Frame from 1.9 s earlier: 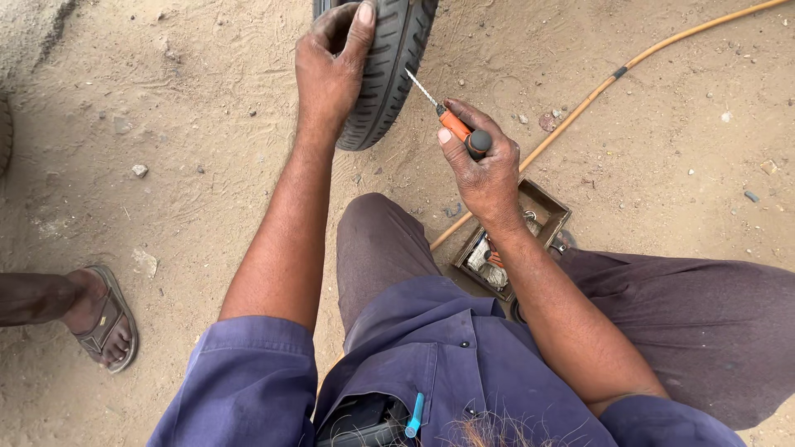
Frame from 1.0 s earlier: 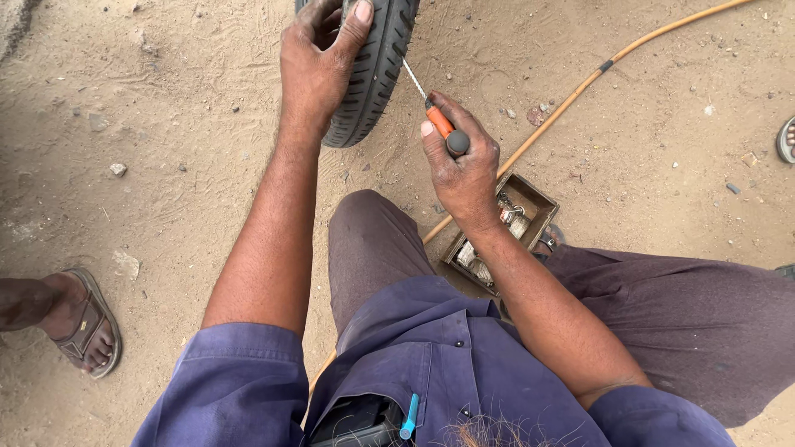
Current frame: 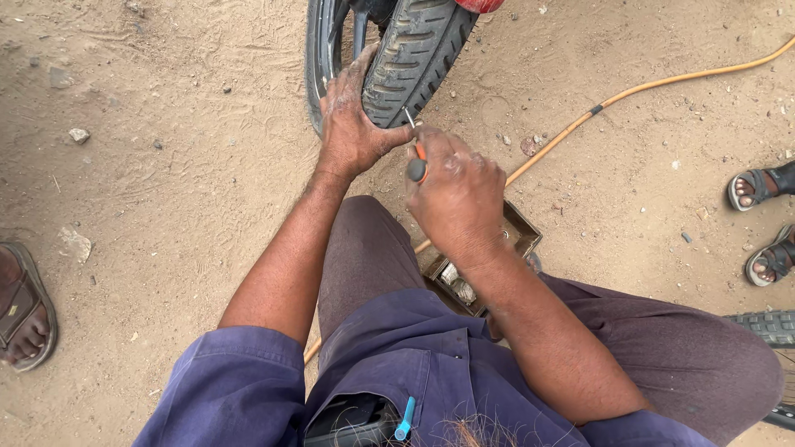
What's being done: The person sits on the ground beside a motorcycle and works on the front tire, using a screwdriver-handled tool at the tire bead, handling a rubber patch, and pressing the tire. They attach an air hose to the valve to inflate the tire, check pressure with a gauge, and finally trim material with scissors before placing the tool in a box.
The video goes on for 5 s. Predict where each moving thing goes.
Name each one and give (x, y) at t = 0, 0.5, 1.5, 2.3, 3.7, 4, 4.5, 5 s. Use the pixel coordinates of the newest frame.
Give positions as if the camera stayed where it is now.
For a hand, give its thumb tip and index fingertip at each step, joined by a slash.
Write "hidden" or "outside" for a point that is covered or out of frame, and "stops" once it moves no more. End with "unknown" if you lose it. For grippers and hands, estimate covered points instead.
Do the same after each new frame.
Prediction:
orange T-handle reamer tool: (420, 153) (450, 139) (412, 123) (369, 153) (423, 134) (373, 166) (428, 163) (450, 155)
motorcycle front wheel with black tire: (385, 60) (378, 65) (379, 46) (381, 40) (383, 60) (379, 56) (382, 52) (385, 50)
left hand: (420, 137)/(375, 46) (411, 146)/(358, 48) (414, 83)/outside (403, 65)/outside (403, 86)/(373, 5) (398, 99)/(370, 16) (403, 103)/(374, 10) (408, 113)/(370, 22)
right hand: (414, 157)/(423, 133) (419, 150)/(428, 134) (388, 158)/(427, 88) (371, 151)/(424, 73) (380, 171)/(438, 72) (333, 168)/(416, 101) (399, 160)/(433, 114) (430, 150)/(440, 124)

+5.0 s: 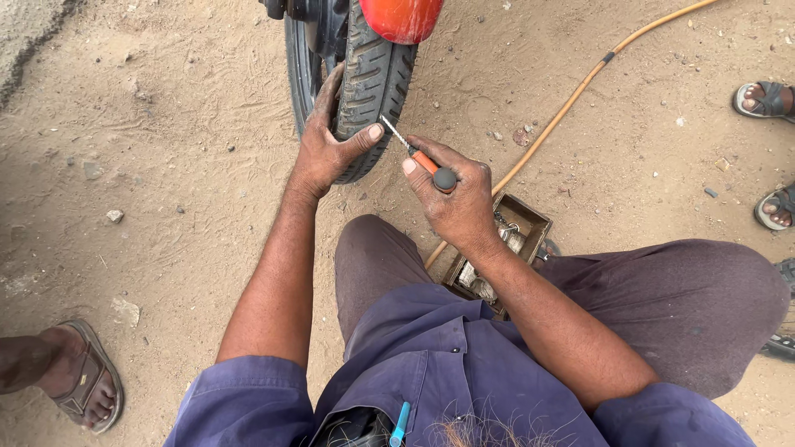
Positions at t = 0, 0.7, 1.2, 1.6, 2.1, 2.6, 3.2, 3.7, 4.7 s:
orange T-handle reamer tool: (426, 163) (396, 183) (451, 171) (419, 178) (430, 160) (444, 165) (418, 187) (418, 188) (482, 184)
motorcycle front wheel with black tire: (358, 87) (355, 97) (357, 107) (358, 102) (364, 86) (373, 86) (361, 98) (363, 102) (367, 83)
left hand: (387, 134)/(342, 66) (387, 149)/(340, 72) (391, 143)/(342, 67) (394, 143)/(344, 66) (405, 127)/(353, 56) (407, 126)/(359, 54) (396, 143)/(348, 68) (394, 149)/(347, 73) (367, 125)/(378, 110)
right hand: (407, 163)/(413, 139) (384, 185)/(394, 150) (421, 161)/(414, 148) (399, 174)/(410, 150) (412, 158)/(408, 142) (424, 160)/(420, 144) (399, 183)/(410, 155) (397, 177)/(405, 150) (460, 171)/(452, 169)

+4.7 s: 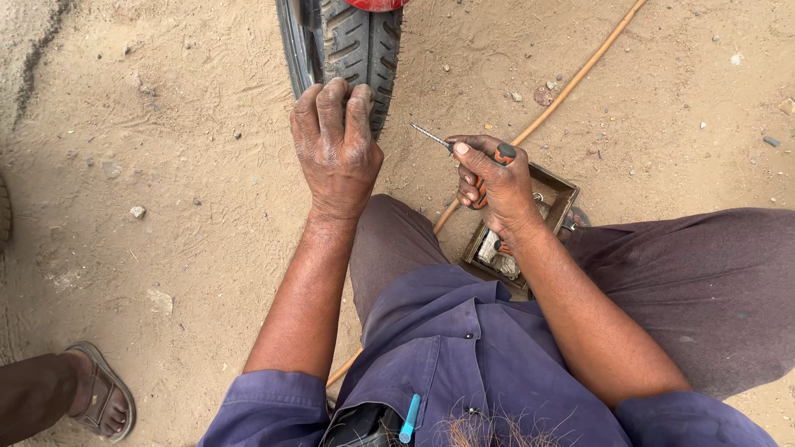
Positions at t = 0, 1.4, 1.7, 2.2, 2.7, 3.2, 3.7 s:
orange T-handle reamer tool: (484, 161) (456, 230) (461, 243) (474, 225) (427, 131) (422, 95) (426, 89)
motorcycle front wheel with black tire: (348, 62) (349, 82) (349, 82) (349, 82) (349, 73) stops
left hand: (354, 108)/(362, 91) (557, 95)/(559, 82) (550, 146)/(551, 133) (479, 156)/(467, 127) (396, 107)/(315, 47) (398, 105)/(317, 49) (402, 106)/(322, 52)
right hand: (460, 149)/(452, 146) (452, 242)/(463, 233) (465, 250)/(470, 244) (467, 237)/(471, 226) (411, 143)/(413, 114) (407, 108)/(406, 83) (411, 99)/(409, 77)

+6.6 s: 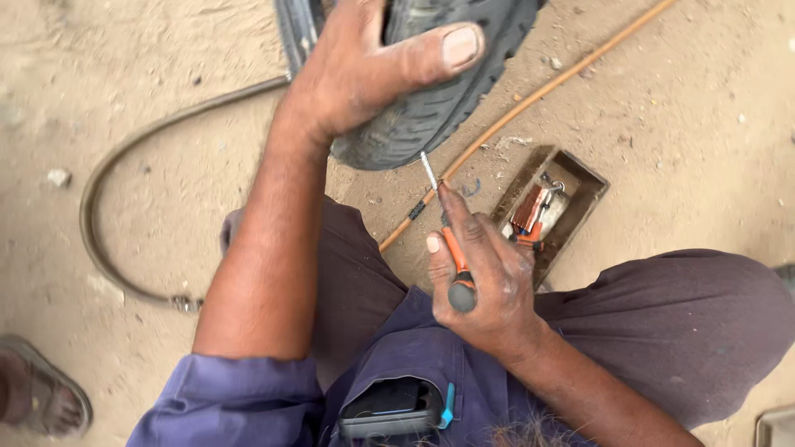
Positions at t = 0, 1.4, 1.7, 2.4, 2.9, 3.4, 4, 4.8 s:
orange T-handle reamer tool: (455, 252) (411, 258) (401, 256) (402, 250) (372, 261) (406, 281) (402, 209) (464, 185)
motorcycle front wheel with black tire: (410, 81) (393, 45) (399, 46) (386, 60) (394, 60) (376, 70) (384, 63) (365, 56)
left hand: (465, 54)/outside (401, 100)/outside (395, 83)/outside (403, 97)/outside (412, 33)/outside (463, 24)/outside outside (509, 0)/outside
right hand: (437, 238)/(449, 182) (399, 247)/(406, 195) (387, 253)/(397, 203) (387, 209)/(399, 157) (380, 229)/(427, 172) (420, 228)/(489, 177) (387, 212)/(460, 139) (463, 186)/(499, 137)

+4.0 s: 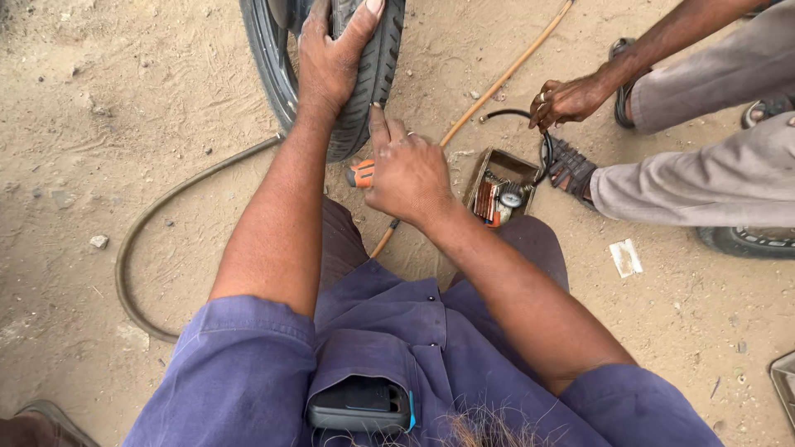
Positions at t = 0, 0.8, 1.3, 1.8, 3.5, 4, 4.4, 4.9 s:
orange T-handle reamer tool: (368, 171) (402, 140) (416, 124) (405, 133) (389, 153) stops
orange T-handle plug insertion tool: (494, 219) (494, 219) (494, 219) (494, 219) (494, 219) (498, 210) (502, 201) (505, 242)
pack of brown tire plug strips with white backing: (484, 201) (484, 201) (484, 201) (484, 201) (484, 201) (484, 201) (521, 171) (514, 198)
motorcycle front wheel with black tire: (335, 72) (303, 71) (307, 77) (315, 78) (344, 131) (345, 117) (346, 104) (348, 84)
left hand: (373, 10)/outside (388, 14)/outside (389, 12)/outside (381, 13)/outside (315, 100)/(315, 96) unknown
right hand: (353, 159)/(392, 109) (392, 118)/(416, 103) (383, 121)/(391, 112) (415, 107)/(387, 118) (449, 260)/(468, 252) (474, 214)/(493, 198) (520, 183)/(526, 184) (518, 221)/(514, 216)

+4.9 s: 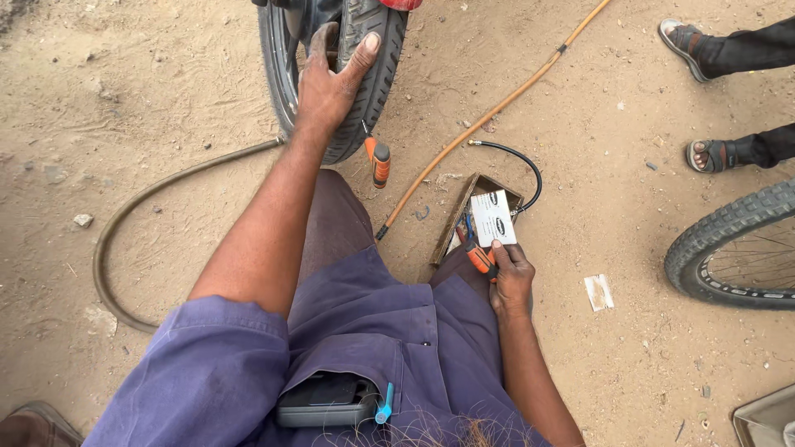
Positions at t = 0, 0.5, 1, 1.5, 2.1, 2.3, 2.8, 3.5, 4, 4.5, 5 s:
orange T-handle plug insertion tool: (479, 257) (464, 259) (466, 305) (465, 306) (465, 306) (465, 306) (465, 306) hidden hidden hidden hidden
pack of brown tire plug strips with white backing: (493, 219) (466, 219) (379, 251) (399, 262) (405, 275) (405, 274) (407, 229) (402, 218) (410, 224) (414, 241) (407, 254)
motorcycle front wheel with black tire: (338, 77) (327, 115) stops
left hand: (370, 50)/(325, 26) (293, 268)/(274, 255) (390, 247)/(370, 213) (404, 291)/(402, 194) (402, 293)/(419, 211) (401, 289)/(422, 215) (410, 263)/(411, 248) (405, 257)/(403, 258) (416, 274)/(411, 270) (429, 291)/(418, 289) (415, 263)/(403, 275)
right hand: (495, 242)/(492, 238) (474, 244)/(474, 236) (458, 296)/(465, 263) (453, 285)/(455, 263) (411, 274)/(412, 243) (412, 270)/(418, 237) (421, 262)/(445, 238) (415, 261)/(425, 239) (442, 243)/(428, 247) (423, 244)/(427, 239) (419, 253)/(420, 247)

